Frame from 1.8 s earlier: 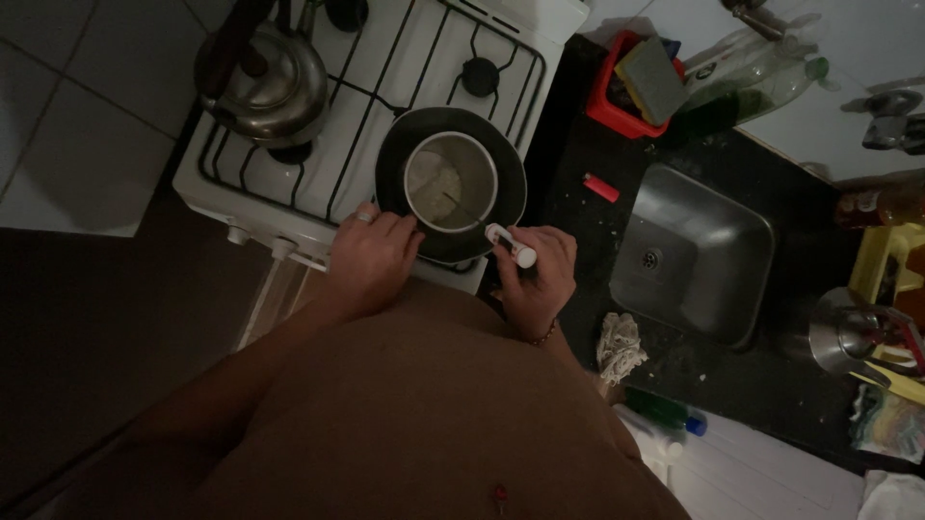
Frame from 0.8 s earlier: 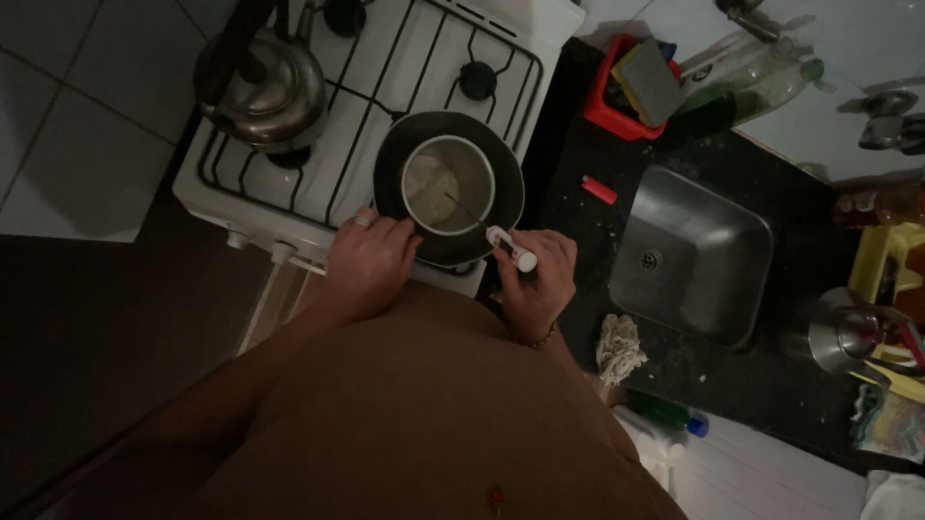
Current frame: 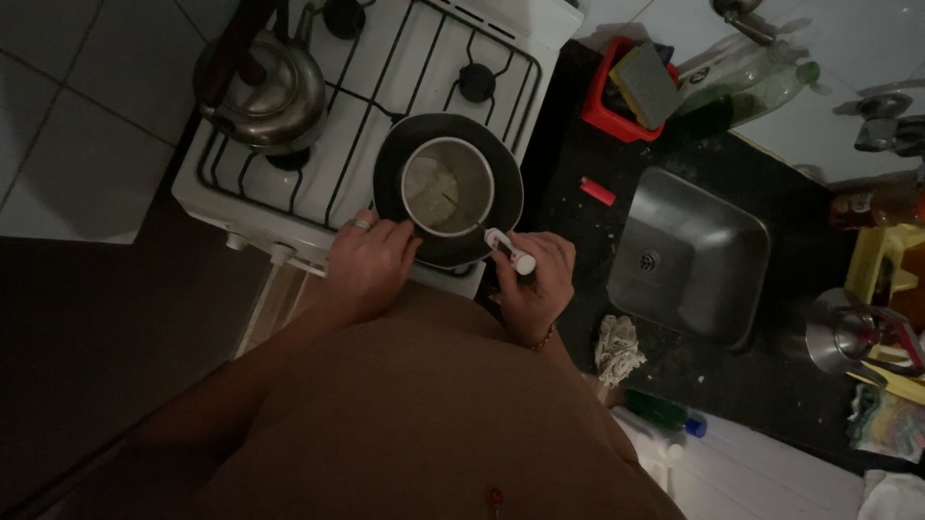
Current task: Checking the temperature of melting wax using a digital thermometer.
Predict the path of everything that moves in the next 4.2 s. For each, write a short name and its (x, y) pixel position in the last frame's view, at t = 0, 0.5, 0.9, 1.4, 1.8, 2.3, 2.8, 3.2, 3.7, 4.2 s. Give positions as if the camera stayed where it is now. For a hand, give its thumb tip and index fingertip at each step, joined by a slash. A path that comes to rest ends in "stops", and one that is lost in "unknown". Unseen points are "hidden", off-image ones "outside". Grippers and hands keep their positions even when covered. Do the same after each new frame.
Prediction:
white digital probe thermometer: (507, 250) (509, 249) (509, 249) (509, 249) (510, 249) (507, 250) (508, 251) (506, 250) (506, 247) (530, 228)
right hand: (494, 247)/(513, 236) (493, 245)/(512, 235) (495, 246)/(514, 235) (495, 246)/(514, 235) (495, 245)/(515, 236) (494, 247)/(513, 235) (494, 248)/(513, 235) (494, 246)/(513, 235) (494, 246)/(512, 236) (521, 226)/(539, 214)

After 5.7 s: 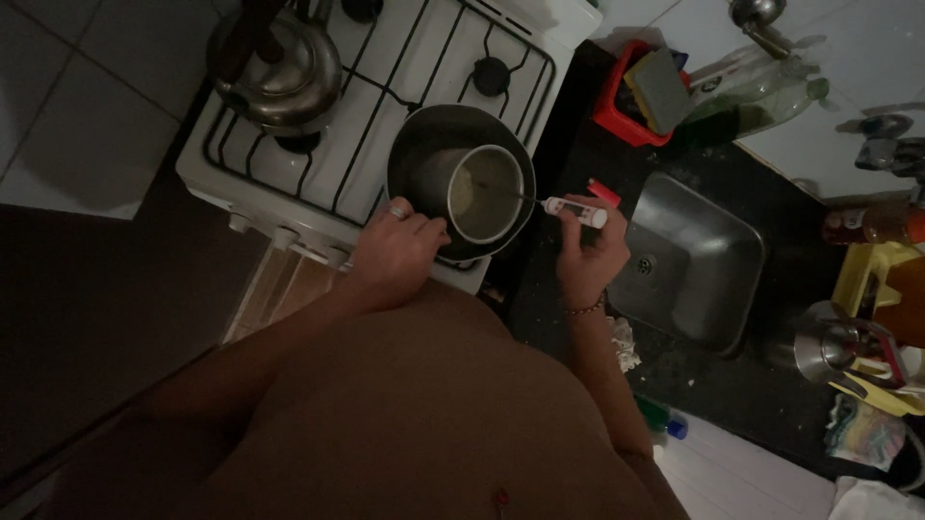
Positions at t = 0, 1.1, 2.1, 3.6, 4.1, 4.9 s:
white digital probe thermometer: (572, 211) (556, 225) (559, 224) (528, 261) (537, 255) (539, 253)
right hand: (567, 206)/(574, 200) (555, 221)/(559, 215) (554, 222)/(566, 213) (525, 267)/(519, 262) (536, 258)/(526, 251) (534, 253)/(533, 249)

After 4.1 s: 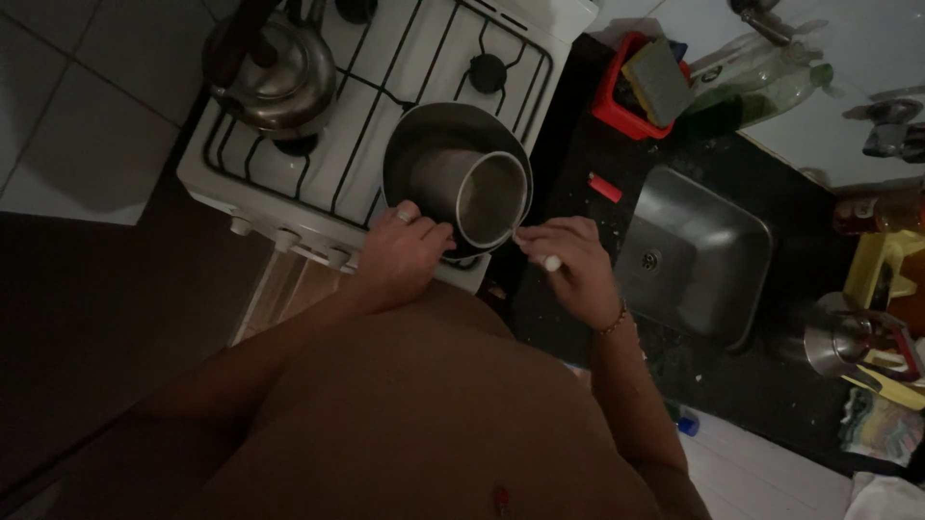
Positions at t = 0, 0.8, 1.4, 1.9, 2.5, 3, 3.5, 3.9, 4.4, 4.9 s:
white digital probe thermometer: (538, 251) (540, 249) (542, 254) (551, 246) (552, 253) (556, 244) (552, 243) (554, 240) (557, 248) (547, 255)
small metal wax melting pot: (477, 195) (482, 196) (487, 198) (491, 202) stops
right hand: (537, 254)/(527, 248) (535, 249)/(533, 245) (534, 257)/(539, 241) (543, 247)/(551, 232) (542, 253)/(552, 242) (546, 242)/(555, 229) (543, 245)/(553, 233) (544, 242)/(553, 226) (548, 245)/(557, 233) (538, 250)/(550, 243)

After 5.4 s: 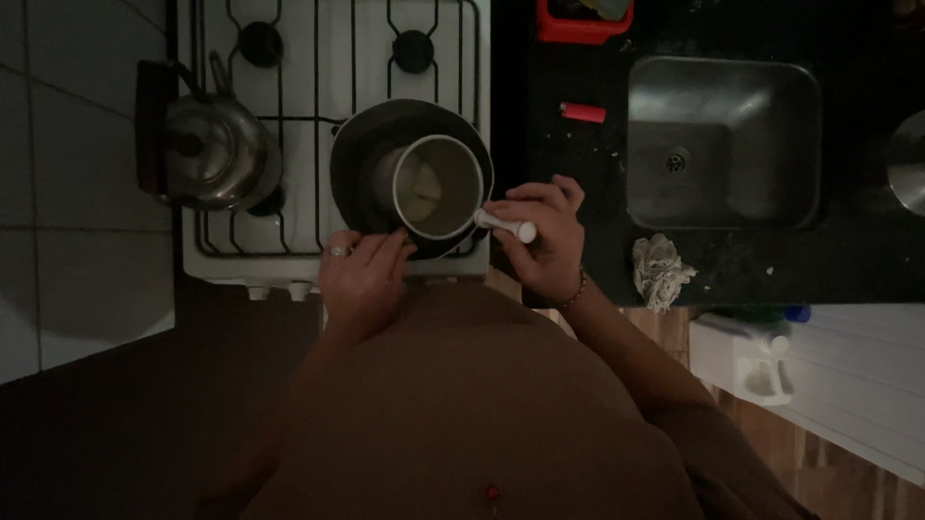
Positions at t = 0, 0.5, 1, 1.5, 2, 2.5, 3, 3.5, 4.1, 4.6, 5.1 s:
white digital probe thermometer: (503, 225) (517, 198) (510, 215) (503, 218) (505, 217) (510, 217) (530, 198) (525, 202) (521, 204) (519, 204) (512, 206)
right hand: (497, 227)/(497, 212) (511, 199)/(511, 183) (501, 214)/(503, 199) (495, 219)/(496, 205) (497, 217)/(496, 205) (501, 215)/(501, 200) (525, 196)/(534, 182) (518, 200)/(529, 187) (509, 203)/(521, 189) (507, 204)/(520, 189) (502, 207)/(513, 191)

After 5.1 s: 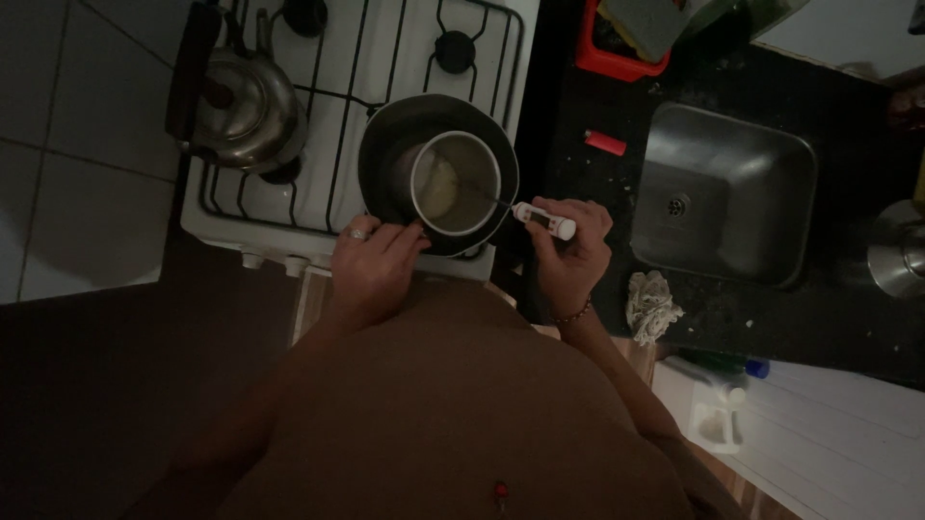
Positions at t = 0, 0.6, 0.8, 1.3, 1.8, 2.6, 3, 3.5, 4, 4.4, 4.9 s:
white digital probe thermometer: (542, 220) (535, 221) (534, 223) (535, 223) (535, 223) (527, 225) (520, 224) (511, 234) (514, 230) (506, 233) (503, 233)
right hand: (531, 219)/(547, 205) (519, 223)/(539, 207) (520, 224)/(539, 208) (520, 227)/(540, 211) (522, 224)/(539, 208) (513, 224)/(528, 211) (507, 226)/(520, 212) (495, 235)/(512, 221) (497, 232)/(511, 218) (489, 235)/(509, 217) (486, 235)/(503, 219)

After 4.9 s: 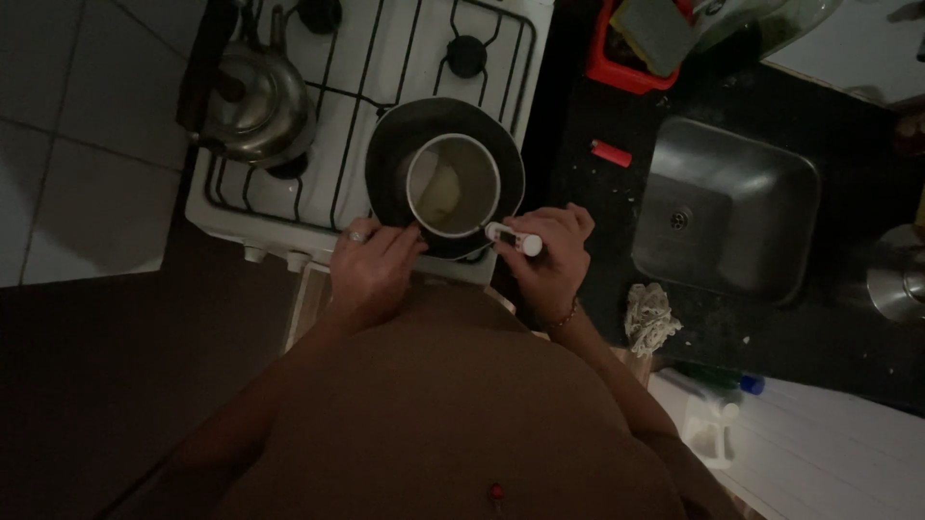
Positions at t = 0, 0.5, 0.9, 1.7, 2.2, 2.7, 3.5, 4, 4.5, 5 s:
white digital probe thermometer: (512, 238) (518, 231) (502, 228) (476, 221) (480, 219) (486, 215) (488, 218) (489, 217) (474, 204) (474, 204)
small metal wax melting pot: (449, 185) (444, 180) (439, 178) (426, 176) stops
left hand: (420, 241)/(419, 226) (410, 234)/(408, 226) (416, 239)/(412, 227) (425, 245)/(416, 229) (426, 240)/(418, 230) (427, 242)/(418, 230) (427, 244)/(413, 229) (427, 246)/(412, 235) (401, 241)/(395, 230) (382, 239)/(369, 231)
right hand: (494, 239)/(513, 224) (502, 234)/(522, 220) (493, 231)/(508, 214) (473, 234)/(498, 212) (474, 231)/(500, 206) (480, 228)/(501, 205) (486, 225)/(503, 211) (494, 234)/(518, 206) (576, 294)/(597, 261) (797, 404)/(788, 415)

